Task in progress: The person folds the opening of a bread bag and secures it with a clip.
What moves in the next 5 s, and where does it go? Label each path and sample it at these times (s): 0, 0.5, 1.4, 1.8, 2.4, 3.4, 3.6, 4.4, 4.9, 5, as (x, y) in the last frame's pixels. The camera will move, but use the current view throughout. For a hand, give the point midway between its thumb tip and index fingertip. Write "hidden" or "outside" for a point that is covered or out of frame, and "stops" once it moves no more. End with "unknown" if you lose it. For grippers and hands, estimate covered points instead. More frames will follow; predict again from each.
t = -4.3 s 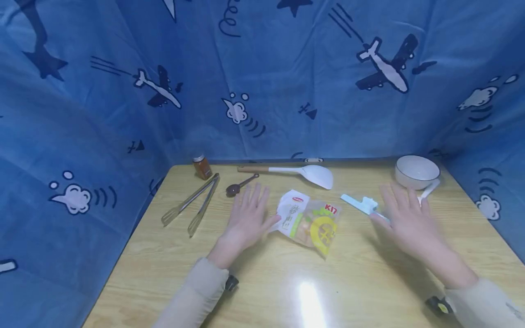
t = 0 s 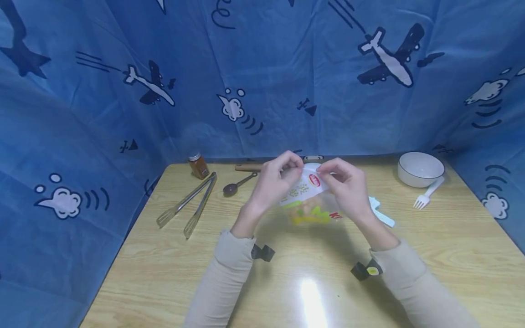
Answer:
left hand: (300, 169) (308, 170) (308, 173) (307, 178) (306, 178) (304, 175) (306, 174) (311, 174) (306, 177) (306, 177)

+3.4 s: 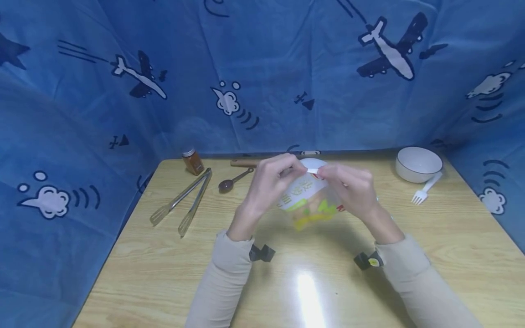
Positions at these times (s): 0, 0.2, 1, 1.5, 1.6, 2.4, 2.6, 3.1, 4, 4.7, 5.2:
white and yellow bread bag: (309, 200) (311, 196) (312, 198) (309, 197) (309, 197) (308, 199) (305, 197) (303, 192) (300, 192) stops
left hand: (302, 172) (304, 171) (309, 171) (304, 175) (304, 174) (304, 175) (301, 173) (296, 168) (287, 169) stops
right hand: (318, 174) (320, 174) (319, 177) (317, 177) (317, 175) (311, 175) (313, 174) (314, 170) (314, 170) (347, 173) (361, 190)

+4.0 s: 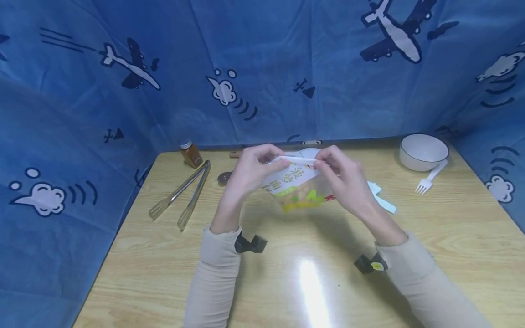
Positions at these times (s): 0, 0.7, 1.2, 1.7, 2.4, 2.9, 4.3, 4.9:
light blue bag clip: (377, 194) (377, 194) (367, 196) (362, 197) (343, 175) (333, 172) (317, 174) (312, 174)
right hand: (314, 162) (349, 164) (363, 181) (358, 185) (345, 168) (341, 166) (328, 167) (320, 165)

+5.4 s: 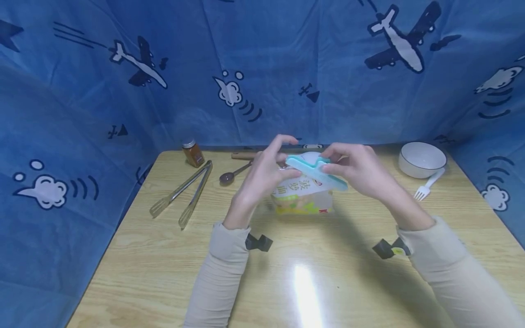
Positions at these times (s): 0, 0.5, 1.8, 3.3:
white and yellow bread bag: (303, 191) (304, 189) (307, 194) (316, 206)
light blue bag clip: (317, 170) (315, 166) (324, 163) (332, 175)
left hand: (298, 159) (298, 158) (292, 144) (299, 185)
right hand: (317, 165) (314, 156) (319, 180) (332, 190)

